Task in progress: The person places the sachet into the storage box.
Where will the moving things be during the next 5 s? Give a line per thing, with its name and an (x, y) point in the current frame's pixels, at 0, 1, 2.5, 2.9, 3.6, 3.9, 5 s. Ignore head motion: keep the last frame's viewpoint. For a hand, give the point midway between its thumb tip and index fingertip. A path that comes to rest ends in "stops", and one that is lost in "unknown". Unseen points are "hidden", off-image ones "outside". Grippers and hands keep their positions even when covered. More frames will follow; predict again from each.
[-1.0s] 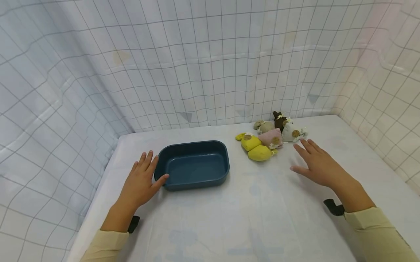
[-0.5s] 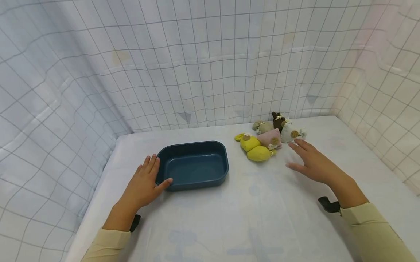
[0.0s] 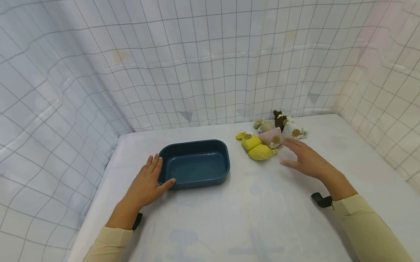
yellow sachet: (261, 152) (261, 152) (260, 153) (259, 153) (258, 152) (258, 153) (242, 144)
right hand: (275, 152) (262, 150) (257, 154) (255, 152) (253, 151) (253, 151) (237, 142)

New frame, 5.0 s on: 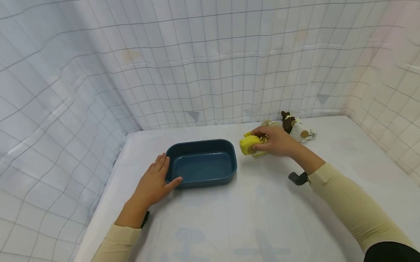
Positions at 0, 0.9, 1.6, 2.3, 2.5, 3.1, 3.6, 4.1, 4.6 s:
yellow sachet: (249, 145) (219, 141) (194, 149) (184, 156) stops
right hand: (244, 142) (211, 139) (187, 148) (175, 155) (173, 155) (173, 141) (205, 124) (235, 126) (249, 129)

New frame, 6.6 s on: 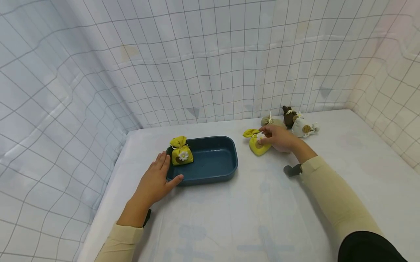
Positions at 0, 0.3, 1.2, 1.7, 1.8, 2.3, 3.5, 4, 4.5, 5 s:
yellow sachet: (259, 144) (259, 144) (258, 147) (256, 148) (255, 147) (248, 138) (210, 134) (196, 143) (195, 147) (196, 149)
right hand: (251, 136) (252, 138) (250, 142) (248, 142) (248, 141) (241, 134) (201, 130) (186, 140) (186, 142) (189, 144)

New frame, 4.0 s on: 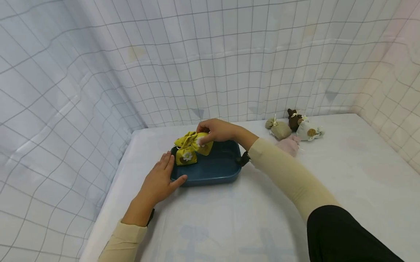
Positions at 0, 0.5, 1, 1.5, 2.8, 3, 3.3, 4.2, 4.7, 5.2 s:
yellow sachet: (201, 144) (200, 148) (201, 149) (202, 151) (207, 152) stops
right hand: (191, 140) (191, 142) (193, 144) (196, 146) (207, 133) (216, 131) (233, 133) (278, 137) (288, 142) (288, 146)

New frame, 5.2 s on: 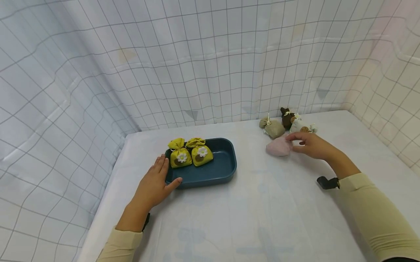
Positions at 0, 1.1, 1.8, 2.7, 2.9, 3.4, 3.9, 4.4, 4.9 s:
pink sachet: (279, 146) (278, 147) (277, 145) (275, 144) (275, 144) (274, 142) (271, 140) (262, 147) (259, 149)
right hand: (281, 144) (275, 148) (273, 146) (271, 146) (270, 145) (270, 142) (266, 139) (259, 142) (253, 148)

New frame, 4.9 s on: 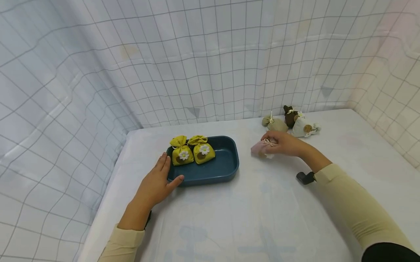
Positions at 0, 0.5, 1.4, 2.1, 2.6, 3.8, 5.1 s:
pink sachet: (262, 148) (260, 149) (254, 145) (244, 138) (236, 141) (221, 148) (223, 152)
right hand: (255, 147) (253, 150) (248, 144) (236, 136) (226, 138) (210, 145) (214, 140)

